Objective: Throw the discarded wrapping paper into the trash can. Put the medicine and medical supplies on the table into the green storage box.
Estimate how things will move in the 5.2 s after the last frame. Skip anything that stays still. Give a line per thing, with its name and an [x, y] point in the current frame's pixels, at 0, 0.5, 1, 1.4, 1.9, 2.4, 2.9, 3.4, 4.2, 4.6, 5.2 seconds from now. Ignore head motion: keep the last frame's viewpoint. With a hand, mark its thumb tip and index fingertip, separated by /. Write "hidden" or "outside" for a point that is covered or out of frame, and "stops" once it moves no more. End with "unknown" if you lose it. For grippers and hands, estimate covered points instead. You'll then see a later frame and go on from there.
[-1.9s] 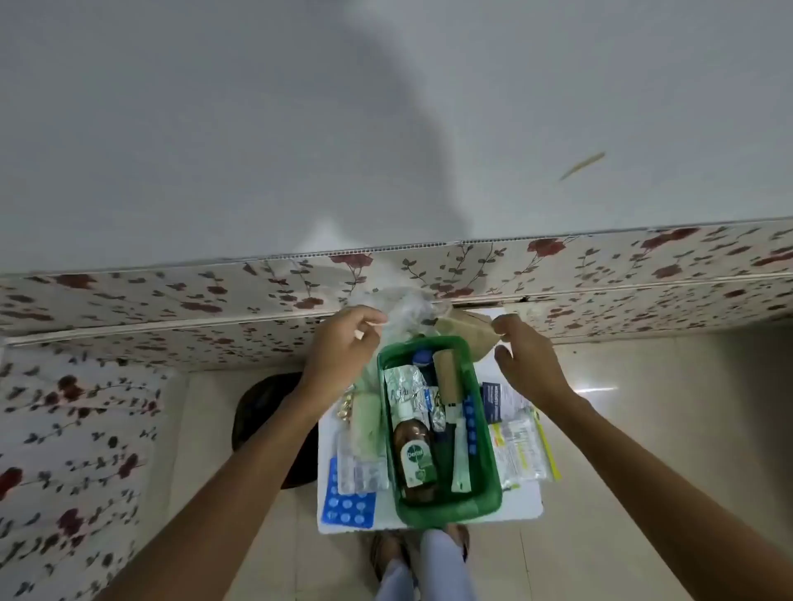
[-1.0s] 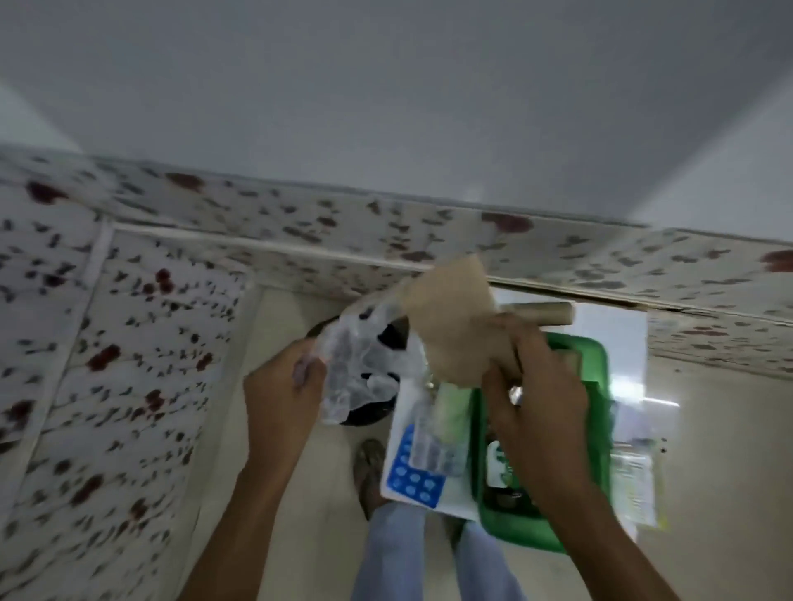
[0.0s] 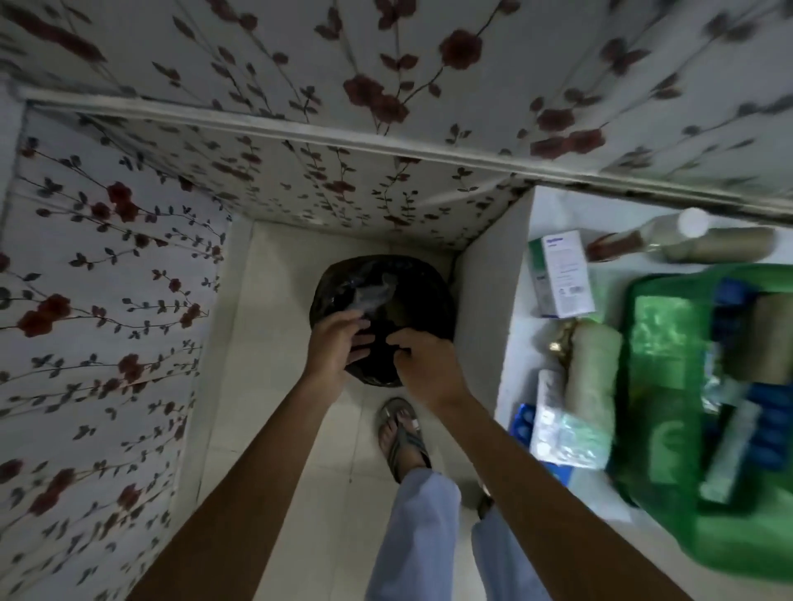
yellow-edged cotton swab pack: outside outside outside outside outside outside [745, 337] [791, 357] stops
white gauze roll: [593, 374] [593, 374] [599, 369] [603, 365] [602, 353] [616, 359] [690, 342] [788, 442] [782, 484] [784, 500] [784, 500]
left hand: [361, 322]/[363, 314] [573, 386]/[593, 370] [725, 389]/[778, 380] [620, 377]/[591, 351] [625, 375]/[585, 348] [641, 361]/[590, 332] [708, 344]/[661, 308] outside/[756, 406] [742, 439]/[742, 455] outside outside
right hand: [404, 348]/[388, 335] outside outside outside outside [785, 436]/[754, 360] [727, 408]/[691, 341] outside [786, 423]/outside outside outside

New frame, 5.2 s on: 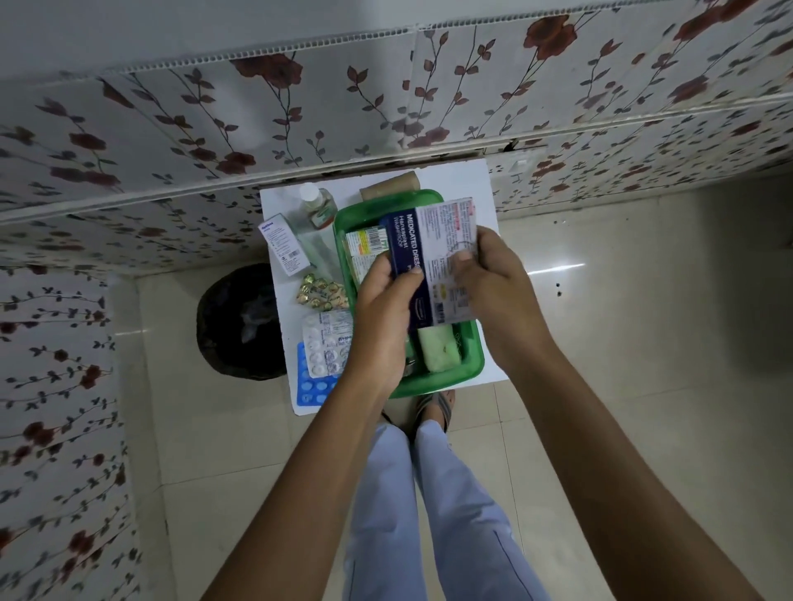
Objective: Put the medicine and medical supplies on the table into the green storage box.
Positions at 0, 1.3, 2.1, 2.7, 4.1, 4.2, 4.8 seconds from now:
navy and white dressing packets: [430, 260] [418, 334] [419, 338] [411, 304] stops
blue blister pack: [313, 382] [313, 382] [313, 382] [321, 385] [295, 363] [313, 346] [429, 338]
blue blister pack with silver back: [325, 343] [325, 343] [325, 343] [311, 361] [426, 336] [425, 338] hidden
left hand: [417, 269]/[430, 245] [340, 307]/[345, 289] [299, 334]/[303, 310] [325, 383]/[283, 371] [295, 367]/[280, 361] [314, 351]/[303, 344] [420, 342]/[403, 314]
right hand: [459, 255]/[441, 237] [435, 294]/[408, 288] [440, 307]/[434, 296] [320, 333]/[307, 315] [439, 336]/[424, 328] [446, 315]/[426, 305] [454, 285]/[441, 280]

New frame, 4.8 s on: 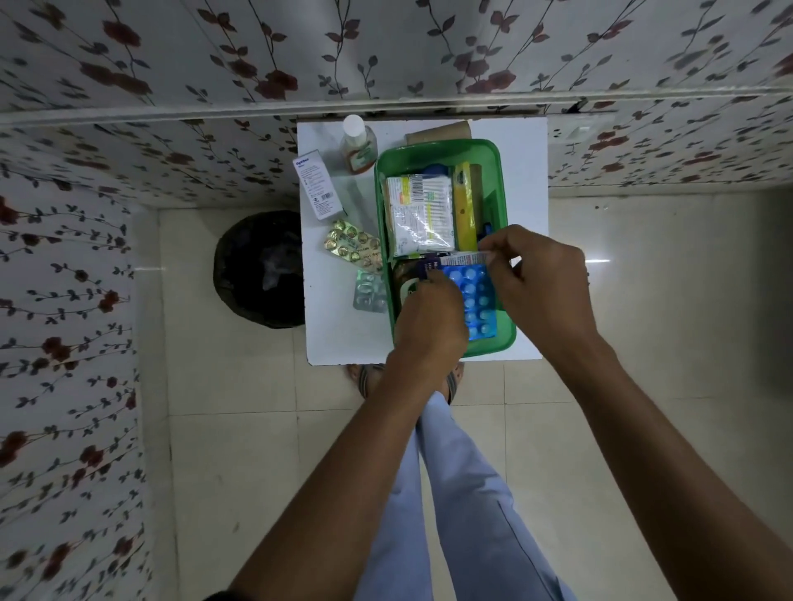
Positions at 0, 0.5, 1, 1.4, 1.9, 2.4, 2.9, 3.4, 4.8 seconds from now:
blue blister pack: [463, 301] [441, 300] stops
gold blister pack: [353, 244] [352, 244] [291, 277] [304, 245] [454, 271] [412, 311] stops
small silver blister pack: [370, 291] [362, 291] [370, 268] [378, 246] [462, 227] stops
white and green medicine carton: [317, 183] [317, 183] [317, 183] [317, 183] [317, 183] [317, 183] [316, 183] [308, 176] [378, 189]
small white-capped Dettol bottle: [359, 144] [359, 144] [359, 144] [359, 144] [359, 144] [359, 144] [359, 144] [353, 144] [468, 192]
left hand: [450, 306]/[435, 275] [340, 253]/[329, 252] [270, 290]/[268, 291] [277, 257]/[273, 264] [426, 268]/[423, 282] [399, 256]/[385, 251] [339, 214]/[323, 199] [329, 191]/[320, 188] [393, 197]/[363, 180]
right hand: [499, 248]/[485, 241] [394, 295]/[379, 297] [355, 295]/[349, 281] [394, 227]/[394, 227] [529, 252]/[518, 234] [445, 297]/[431, 270] [429, 251]/[419, 224] [351, 143]/[334, 117] [463, 218]/[464, 199]

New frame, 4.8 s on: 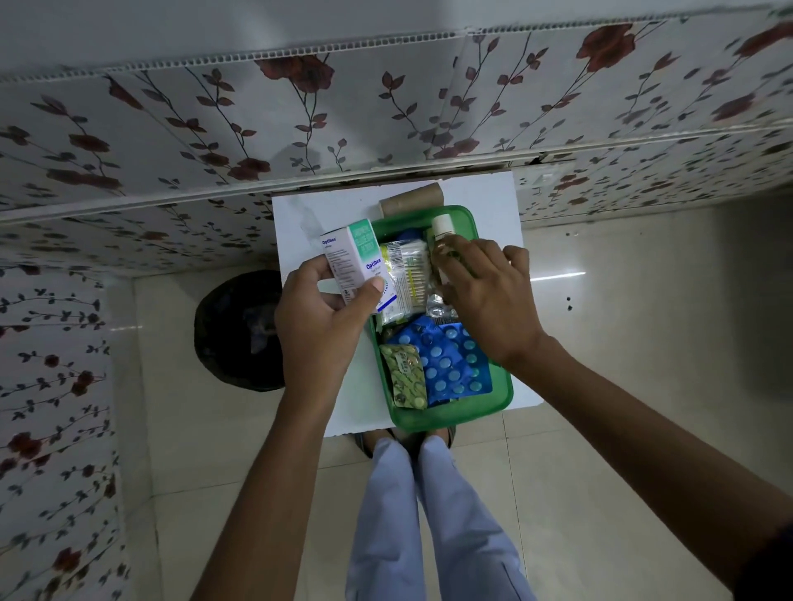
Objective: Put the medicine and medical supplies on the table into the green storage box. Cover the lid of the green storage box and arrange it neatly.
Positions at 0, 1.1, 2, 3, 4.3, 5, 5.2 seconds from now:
white and green medicine carton: [359, 264] [413, 260] [421, 265] [421, 265] hidden hidden hidden
small white-capped Dettol bottle: [447, 252] hidden [456, 265] [456, 265] hidden hidden hidden
tan bandage roll: [411, 201] [411, 201] [417, 200] [391, 309] [391, 309] hidden hidden
green lid with yellow label: hidden hidden hidden hidden [458, 302] [422, 318] [419, 318]
left hand: [376, 275]/[344, 258] [359, 261]/[363, 250] [346, 242]/[350, 230] [375, 332]/[378, 296] [365, 305]/[346, 283] [371, 297]/[372, 278] [380, 300]/[377, 291]
right hand: [446, 280]/[445, 260] [397, 280]/[429, 240] [439, 197]/[428, 182] [508, 261]/[503, 239] [413, 336]/[437, 283] [412, 335]/[457, 245] [409, 333]/[455, 245]

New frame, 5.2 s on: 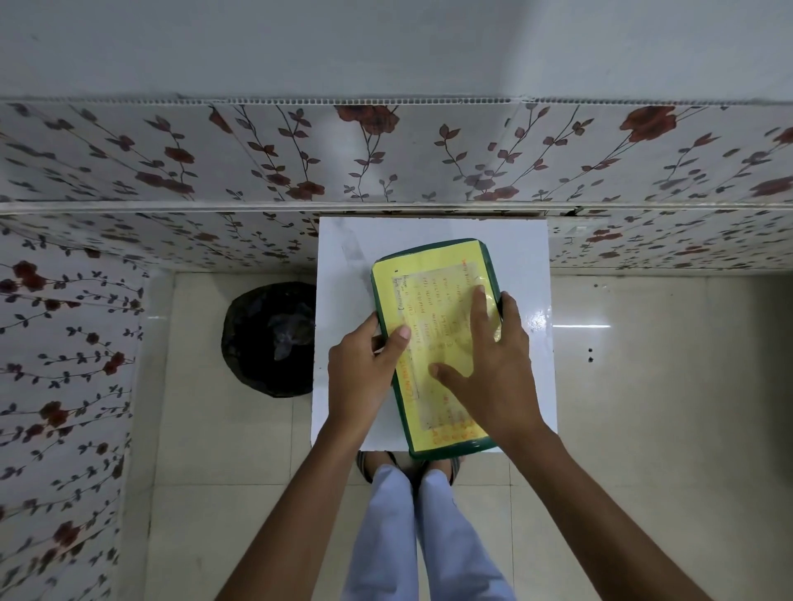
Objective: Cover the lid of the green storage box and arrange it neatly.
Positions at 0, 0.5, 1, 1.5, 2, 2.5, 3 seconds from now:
green lid with yellow label: [442, 347] [461, 336] [461, 331] [462, 335] [463, 333] [458, 338] [450, 329]
green storage box: [442, 352] [462, 341] [461, 336] [463, 341] [464, 339] [459, 344] [452, 336]
left hand: [408, 325]/[405, 316] [421, 303]/[420, 303] [440, 392]/[424, 367] [437, 285]/[416, 286] [432, 258]/[406, 278] [432, 326]/[419, 313] [423, 319]/[415, 310]
right hand: [430, 360]/[485, 283] [479, 323]/[520, 266] [480, 394]/[506, 348] [498, 283]/[500, 278] [492, 249]/[503, 253] [487, 356]/[493, 336] [478, 358]/[489, 338]

